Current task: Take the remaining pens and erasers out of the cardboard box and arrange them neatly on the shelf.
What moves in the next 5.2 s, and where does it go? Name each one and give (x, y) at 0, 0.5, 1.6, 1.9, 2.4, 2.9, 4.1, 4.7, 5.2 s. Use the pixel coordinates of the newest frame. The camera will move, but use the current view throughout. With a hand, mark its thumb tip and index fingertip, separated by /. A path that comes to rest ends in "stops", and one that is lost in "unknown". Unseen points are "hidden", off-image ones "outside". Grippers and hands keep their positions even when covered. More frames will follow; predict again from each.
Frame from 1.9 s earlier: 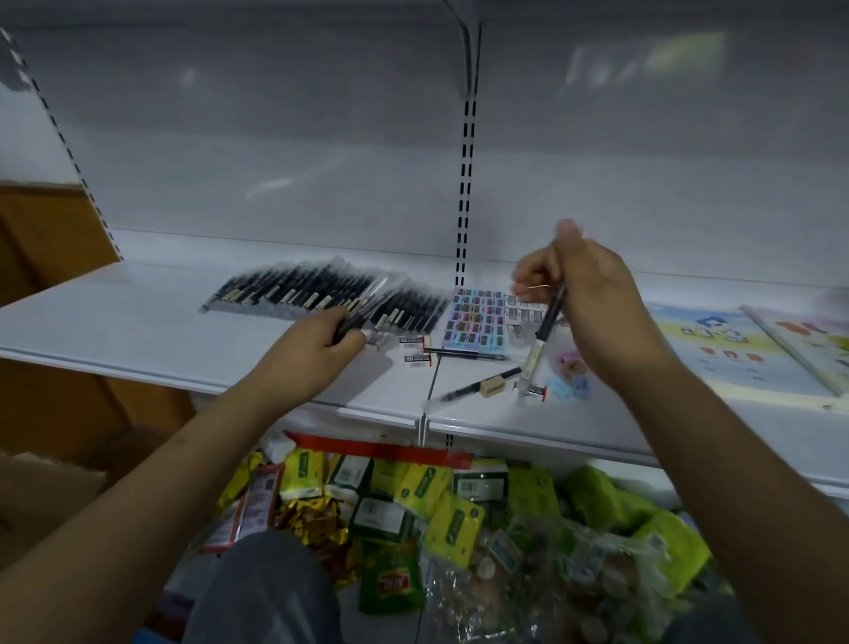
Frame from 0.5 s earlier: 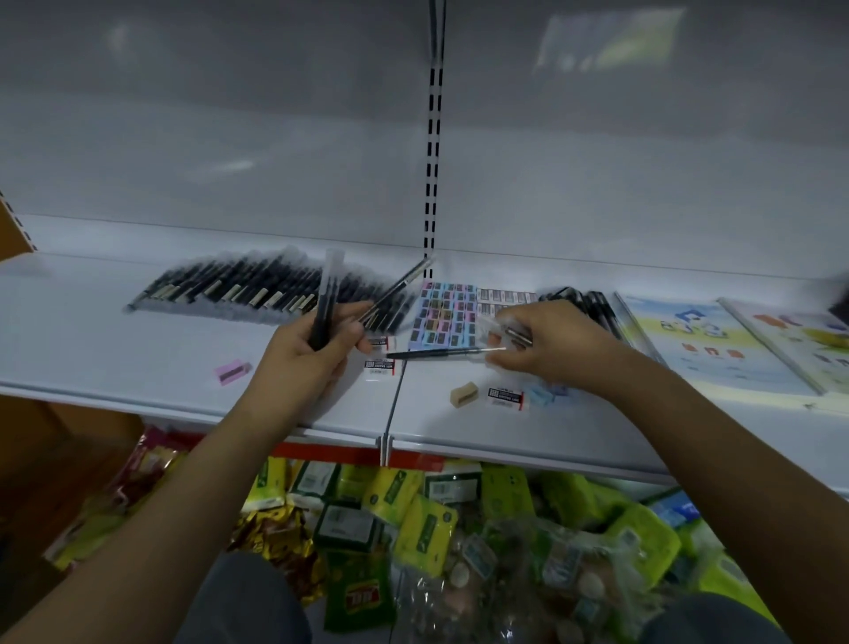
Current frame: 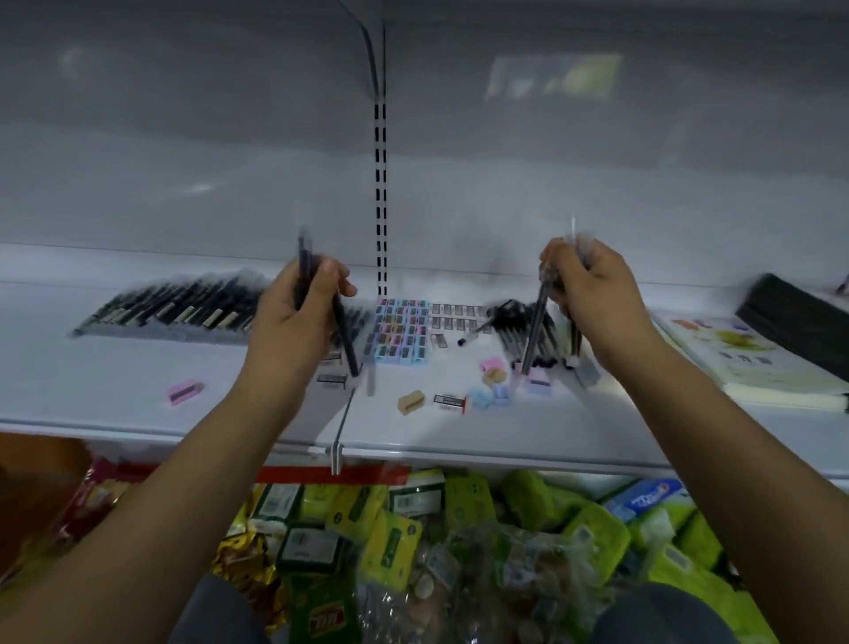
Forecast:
bunch of black pens: (304, 266) (390, 269) hidden hidden hidden hidden hidden hidden hidden
black pen with clear cap: (573, 292) (612, 346) hidden hidden hidden hidden hidden hidden hidden
black pen with clear cap: (344, 332) (418, 280) hidden hidden hidden hidden hidden hidden hidden
black pen with clear cap: (537, 323) (599, 349) hidden hidden hidden hidden hidden hidden hidden
white eraser with black label: hidden (257, 368) (257, 368) (257, 368) (257, 368) (257, 368) (262, 361) (289, 358) (370, 392)
white eraser with black label: (332, 381) (332, 381) (332, 381) (332, 381) (332, 381) (332, 381) (332, 381) (349, 377) (404, 385)
left hand: (329, 262)/(346, 278) (412, 277)/(420, 284) (166, 282)/(150, 276) (169, 295)/(169, 275) (178, 305)/(193, 282) (180, 302)/(195, 278) (244, 359)/(258, 335) (287, 364)/(303, 343) (382, 402)/(390, 361)
right hand: (555, 242)/(543, 261) (603, 284)/(595, 284) (315, 316)/(319, 309) (316, 334)/(328, 321) (312, 315)/(336, 284) (273, 344)/(317, 305) (305, 353)/(315, 346) (362, 376)/(337, 365) (414, 398)/(414, 371)

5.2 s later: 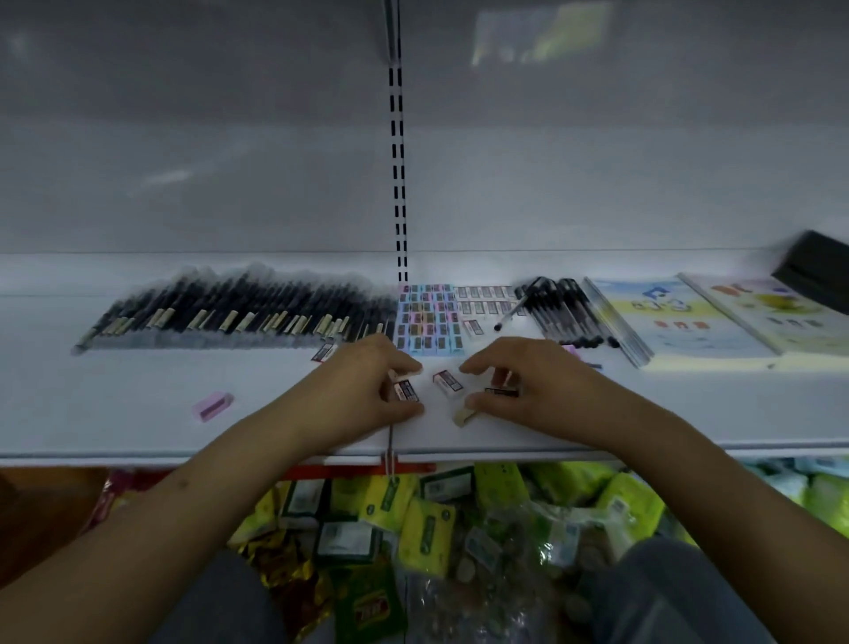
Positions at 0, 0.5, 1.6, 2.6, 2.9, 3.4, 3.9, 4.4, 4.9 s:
white eraser with black label: (406, 390) (421, 388) (429, 381) (490, 318) (479, 328) (465, 328) (456, 321) hidden hidden
white eraser with black label: (448, 382) (443, 384) (447, 377) (510, 315) (501, 327) (484, 325) (482, 320) hidden hidden
white eraser with black label: (501, 392) (499, 392) (461, 380) (516, 318) (507, 334) (496, 330) (493, 328) hidden hidden
white eraser with black label: (358, 354) (358, 354) (358, 354) (358, 354) (358, 354) (358, 354) (358, 354) (358, 354) (358, 374)
left hand: (427, 402)/(427, 356) (459, 397)/(463, 374) (467, 390)/(476, 354) (527, 326)/(528, 303) (515, 341)/(512, 305) (487, 335)/(491, 321) (486, 328)/(491, 311) (273, 391)/(269, 370) (309, 373)/(309, 346)
right hand: (464, 396)/(456, 366) (487, 398)/(481, 378) (523, 328)/(502, 312) (558, 317)/(554, 322) (529, 323)/(521, 319) (500, 332)/(505, 320) (503, 325)/(505, 314) (371, 396)/(376, 366) (340, 376)/(354, 370)

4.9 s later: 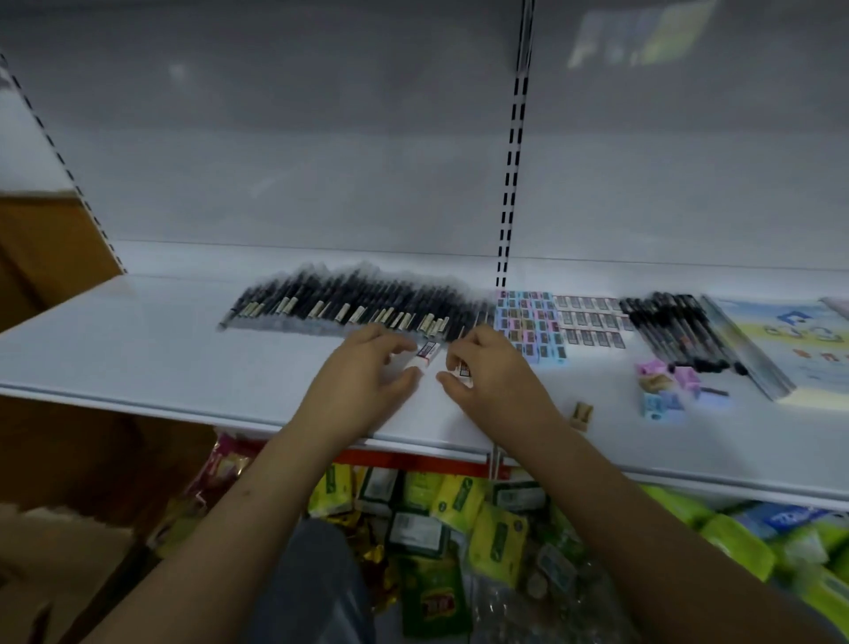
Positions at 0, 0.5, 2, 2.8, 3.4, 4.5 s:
white eraser with black label: (424, 353) (430, 367) (562, 325) (610, 334) hidden hidden
white eraser with black label: (460, 373) (466, 367) (662, 317) (673, 304) (653, 322) (575, 360)
left hand: (417, 368)/(417, 342) (436, 379)/(435, 362) (589, 327)/(590, 304) (642, 354)/(646, 319) (611, 310)/(617, 289) (530, 375)/(525, 388)
right hand: (443, 374)/(457, 369) (472, 374)/(453, 346) (660, 294)/(662, 312) (684, 272)/(678, 293) (645, 289)/(648, 315) (578, 370)/(578, 357)

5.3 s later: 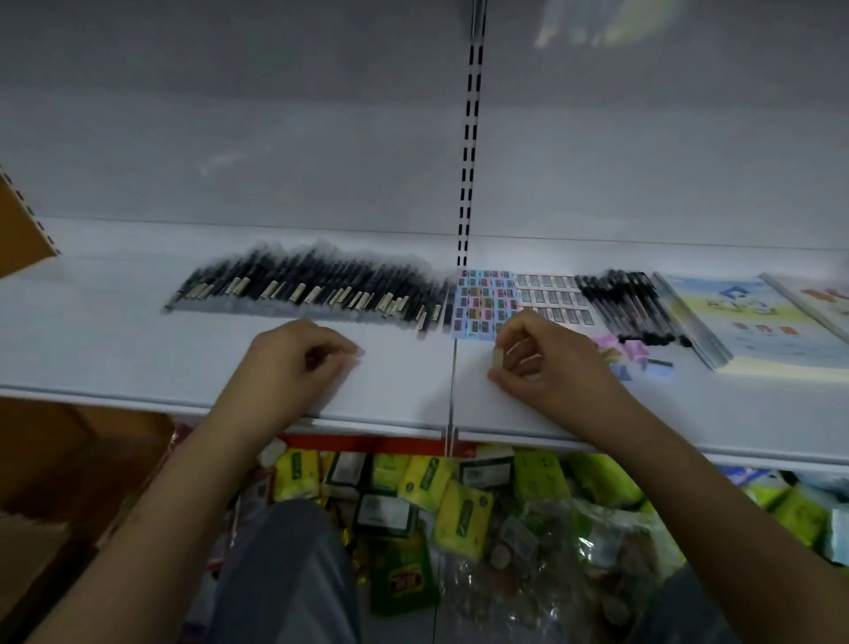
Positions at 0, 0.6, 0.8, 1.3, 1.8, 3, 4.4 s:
pink pencil sharpener: (387, 369) (470, 366) (471, 365) (471, 364) (493, 364) (496, 371) (491, 372)
tan pencil sharpener: (500, 359) (515, 373) (503, 365) (488, 362) (507, 366) (514, 370) (513, 370)
light blue pencil sharpener: hidden hidden hidden hidden (589, 379) (533, 385) (530, 377)
lavender-blue pencil sharpener: hidden hidden hidden hidden (611, 377) (554, 374) (551, 381)
left hand: (353, 356)/(361, 350) (479, 331)/(481, 336) (482, 374)/(493, 347) (491, 380)/(498, 342) (517, 376)/(528, 357) (517, 385)/(533, 363) (538, 396)/(533, 361)
right hand: (491, 373)/(495, 349) (511, 378)/(507, 357) (507, 372)/(502, 351) (513, 363)/(514, 326) (588, 388)/(587, 366) (549, 390)/(540, 362) (599, 367)/(603, 352)

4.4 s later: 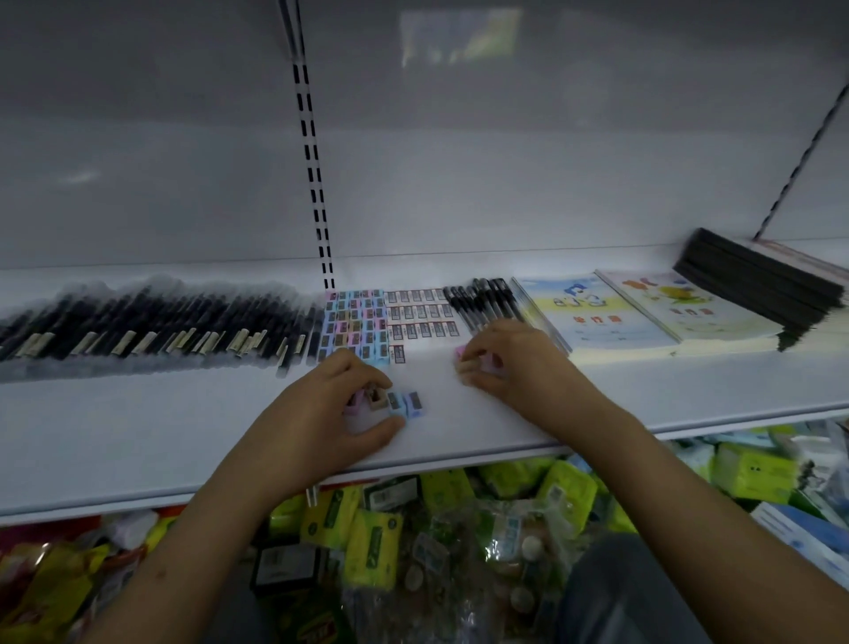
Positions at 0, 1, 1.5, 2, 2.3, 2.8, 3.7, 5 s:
pink pencil sharpener: (356, 402) (355, 401) (322, 389) (319, 383) (320, 379) (324, 374) stops
tan pencil sharpener: (377, 397) (378, 399) (337, 387) (336, 380) (336, 377) (338, 371) stops
light blue pencil sharpener: (395, 401) (398, 401) (358, 392) (352, 377) (349, 375) (353, 369) stops
lavender-blue pencil sharpener: (414, 402) (416, 400) (372, 383) (367, 375) (362, 372) (366, 367) stops
tan pencil sharpener: (470, 364) (434, 394) (389, 380) (383, 373) stops
left hand: (400, 421)/(397, 383) (385, 417)/(388, 381) (346, 395)/(348, 369) (344, 387)/(343, 368) (334, 387)/(339, 364) (341, 379)/(338, 363) (340, 384)/(318, 350) (465, 359)/(465, 337)
right hand: (463, 378)/(467, 363) (413, 420)/(403, 381) (373, 394)/(370, 381) (368, 384)/(368, 375) (357, 388)/(367, 370) (363, 377)/(376, 366) (393, 376)/(405, 356) (493, 377)/(487, 348)

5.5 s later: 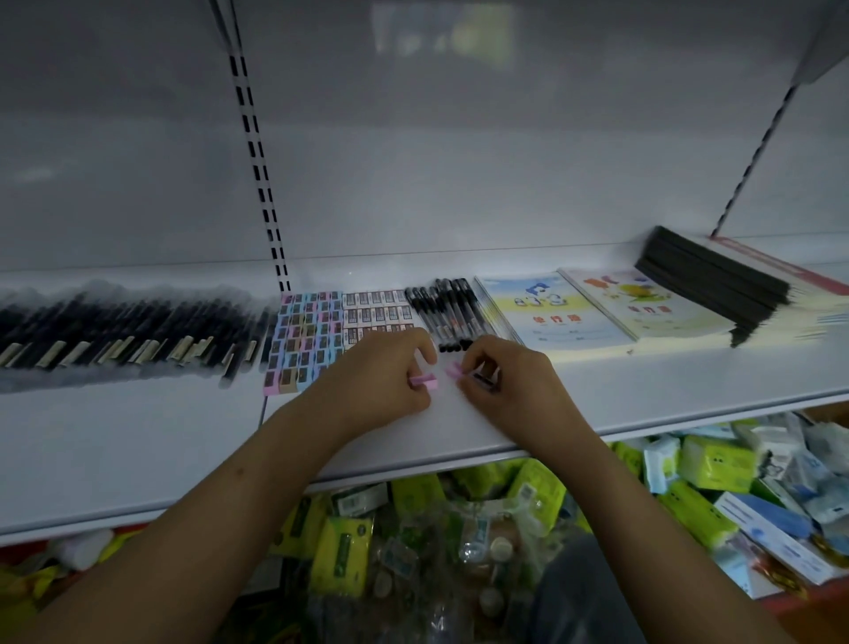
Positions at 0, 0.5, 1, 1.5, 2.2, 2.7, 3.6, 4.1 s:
pink pencil sharpener: (456, 372) (452, 373) (452, 371) (452, 370) (452, 368) (450, 386) (450, 386) (443, 385)
lavender-blue pencil sharpener: (486, 381) (484, 375) (483, 370) hidden hidden hidden (488, 378) (459, 384)
left hand: (423, 388)/(434, 363) (410, 363)/(417, 372) (430, 355)/(432, 351) (443, 386)/(435, 377) (436, 399)/(431, 376) (436, 397)/(432, 375) (433, 393)/(435, 368) (401, 390)/(418, 361)
right hand: (459, 375)/(467, 373) (459, 368)/(458, 342) (489, 353)/(478, 355) (455, 369)/(461, 365) (456, 351)/(455, 357) (463, 338)/(455, 342) (494, 366)/(511, 372) (424, 405)/(425, 369)

